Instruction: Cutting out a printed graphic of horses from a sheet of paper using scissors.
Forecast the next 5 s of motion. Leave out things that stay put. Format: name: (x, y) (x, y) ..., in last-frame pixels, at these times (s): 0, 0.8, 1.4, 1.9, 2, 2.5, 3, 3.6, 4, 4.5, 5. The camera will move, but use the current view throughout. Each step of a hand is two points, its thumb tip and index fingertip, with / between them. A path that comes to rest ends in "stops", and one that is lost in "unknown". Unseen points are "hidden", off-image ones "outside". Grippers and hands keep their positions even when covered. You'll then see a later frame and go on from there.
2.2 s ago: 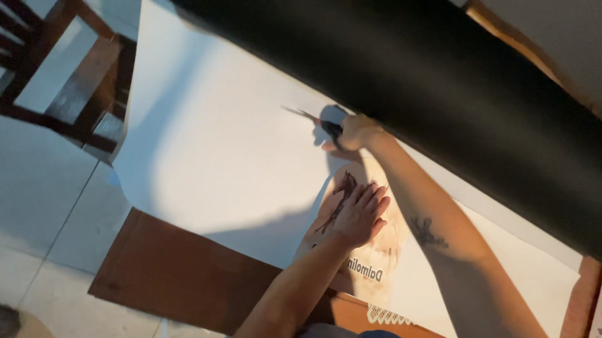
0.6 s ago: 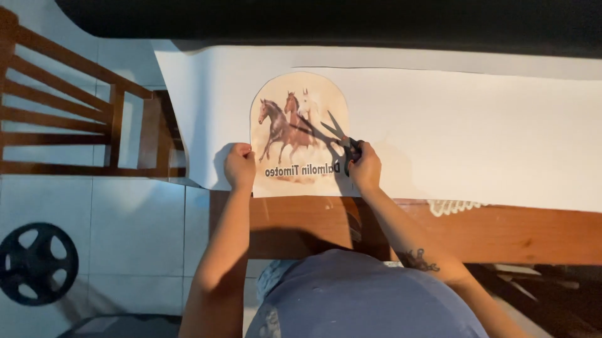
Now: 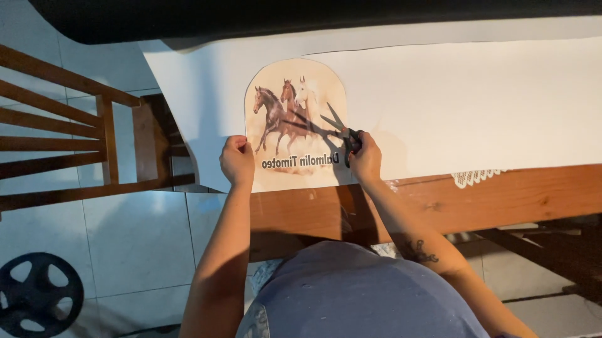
black-handled scissors: (345, 132) (350, 76) (323, 52) (318, 51) (306, 51) (295, 52) (287, 55) (265, 53) (255, 55) (254, 52) (241, 53)
arch-shaped horse print: (295, 124) (301, 123) (297, 121) (292, 119) (291, 118) (284, 118) (286, 124) (292, 126) (290, 127) (295, 126) (284, 127)
left hand: (248, 146)/(246, 142) (294, 124)/(284, 102) (295, 122)/(285, 100) (293, 118)/(282, 97) (293, 118)/(281, 97) (287, 117)/(275, 93) (289, 123)/(276, 99) (295, 125)/(280, 101) (291, 124)/(278, 102) (293, 126)/(282, 105) (286, 123)/(271, 99)
right hand: (348, 152)/(353, 143) (368, 95)/(366, 87) (329, 72)/(349, 60) (322, 70)/(345, 56) (315, 71)/(336, 57) (303, 72)/(324, 58) (299, 72)/(314, 61) (272, 73)/(293, 57) (261, 77)/(283, 58) (264, 68)/(281, 52) (253, 70)/(267, 51)

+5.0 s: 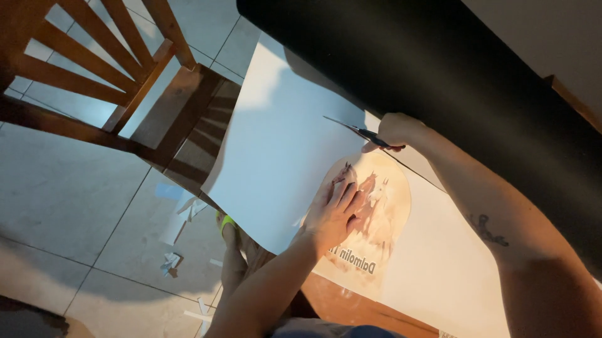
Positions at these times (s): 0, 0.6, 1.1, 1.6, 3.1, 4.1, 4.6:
black-handled scissors: (364, 133) (348, 127) (337, 123) (326, 119) (286, 100) (261, 88) (257, 86)
right hand: (365, 153)/(388, 150) (349, 149)/(370, 144) (337, 143)/(358, 139) (325, 134)/(343, 132) (282, 120)/(302, 111) (257, 106)/(274, 94) (253, 106)/(273, 97)

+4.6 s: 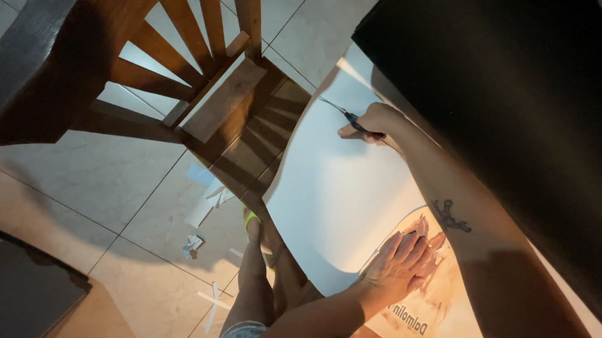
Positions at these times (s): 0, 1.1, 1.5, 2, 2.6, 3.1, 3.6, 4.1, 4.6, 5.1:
black-handled scissors: (351, 118) (331, 108) (379, 276) outside outside outside (490, 335) outside (460, 303) (444, 280)
arch-shaped horse print: (418, 276) (426, 266) (432, 276) (435, 257) (436, 244) (474, 323) (465, 313) (475, 319) (410, 273) (411, 263)
long white sheet: (466, 329) (466, 329) (466, 329) (476, 294) (528, 324) outside (500, 336) stops
left hand: (424, 281)/(433, 246) (377, 260)/(392, 252) (425, 281)/(438, 262) (431, 260)/(437, 238) (426, 268)/(441, 257) (460, 318)/(480, 304) (420, 290)/(416, 271) (442, 309)/(433, 299) (377, 251)/(366, 239) (382, 256)/(370, 251)
right hand: (339, 137)/(369, 136) (314, 128)/(328, 129) (372, 269)/(387, 276) outside outside outside outside outside (449, 312)/(458, 310) (432, 298)/(442, 293)

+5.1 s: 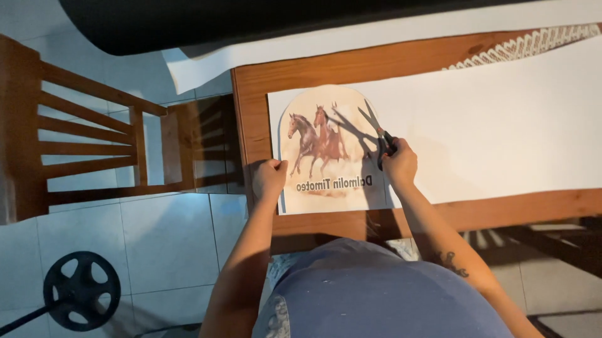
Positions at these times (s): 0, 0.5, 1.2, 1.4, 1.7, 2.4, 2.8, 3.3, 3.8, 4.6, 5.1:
black-handled scissors: (382, 135) (383, 136) (379, 138) (378, 137) (378, 138) (379, 138) (379, 137) (376, 137) (396, 155) (393, 234) (391, 227)
left hand: (290, 164)/(285, 168) (289, 168)/(282, 169) (287, 165)/(281, 167) (285, 164)/(281, 166) (286, 165)/(281, 166) (287, 165)/(281, 166) (286, 165)/(280, 166) (341, 159)/(343, 139) (363, 160)/(361, 140) (367, 164)/(365, 137) (366, 164)/(366, 137)
right hand: (385, 156)/(391, 146) (385, 156)/(393, 149) (382, 156)/(390, 149) (382, 155)/(389, 150) (384, 153)/(389, 149) (385, 153)/(389, 149) (386, 150)/(389, 147) (382, 157)/(389, 147) (389, 171)/(396, 165) (382, 245)/(390, 259) (378, 236)/(387, 253)

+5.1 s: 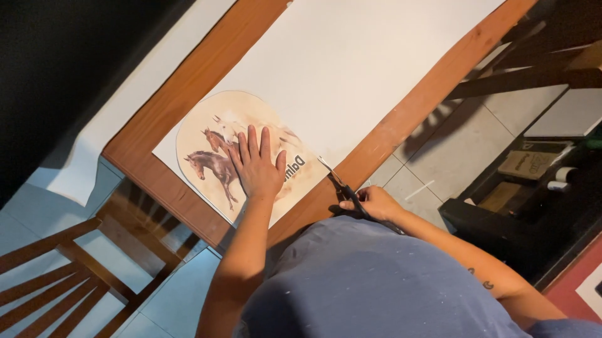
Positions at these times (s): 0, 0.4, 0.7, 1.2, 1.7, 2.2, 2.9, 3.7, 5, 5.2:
black-handled scissors: (344, 190) (345, 189) (344, 188) (343, 185) (335, 177) (334, 173) (324, 162) (313, 152) (298, 136) (298, 135)
right hand: (338, 207)/(357, 212) (339, 207)/(356, 212) (344, 204)/(355, 211) (338, 205)/(354, 209) (332, 197)/(346, 204) (332, 187)/(343, 197) (317, 181)/(333, 190) (308, 170)/(322, 173) (300, 148)/(306, 156) (296, 148)/(304, 158)

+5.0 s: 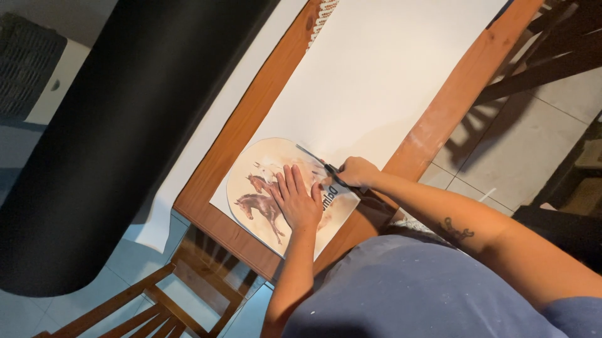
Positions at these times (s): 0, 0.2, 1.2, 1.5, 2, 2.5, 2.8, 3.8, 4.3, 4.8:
black-handled scissors: (329, 168) (329, 168) (313, 157) (304, 152) (299, 148) (288, 142) (283, 140) (301, 171) (307, 178) (342, 96)
arch-shaped horse print: (287, 197) (287, 197) (286, 198) (286, 197) (286, 197) (286, 198) (286, 199) (286, 209) (281, 214) (312, 152)
small white rectangular sheet: hidden hidden hidden hidden hidden hidden (285, 201) (285, 211) (280, 216) (312, 154)
left hand: (317, 183)/(295, 167) (317, 184)/(295, 167) (315, 183)/(293, 168) (315, 183)/(293, 168) (315, 182)/(292, 168) (315, 182)/(291, 168) (315, 182)/(291, 167) (267, 241)/(255, 250) (258, 248)/(256, 248) (287, 183)/(284, 185)
right hand: (333, 179)/(340, 185) (329, 180)/(339, 187) (313, 167)/(324, 173) (303, 160)/(318, 167) (297, 162)/(310, 162) (284, 154)/(301, 156) (281, 149)/(295, 154) (322, 178)/(319, 165) (320, 182)/(313, 174) (338, 114)/(342, 105)

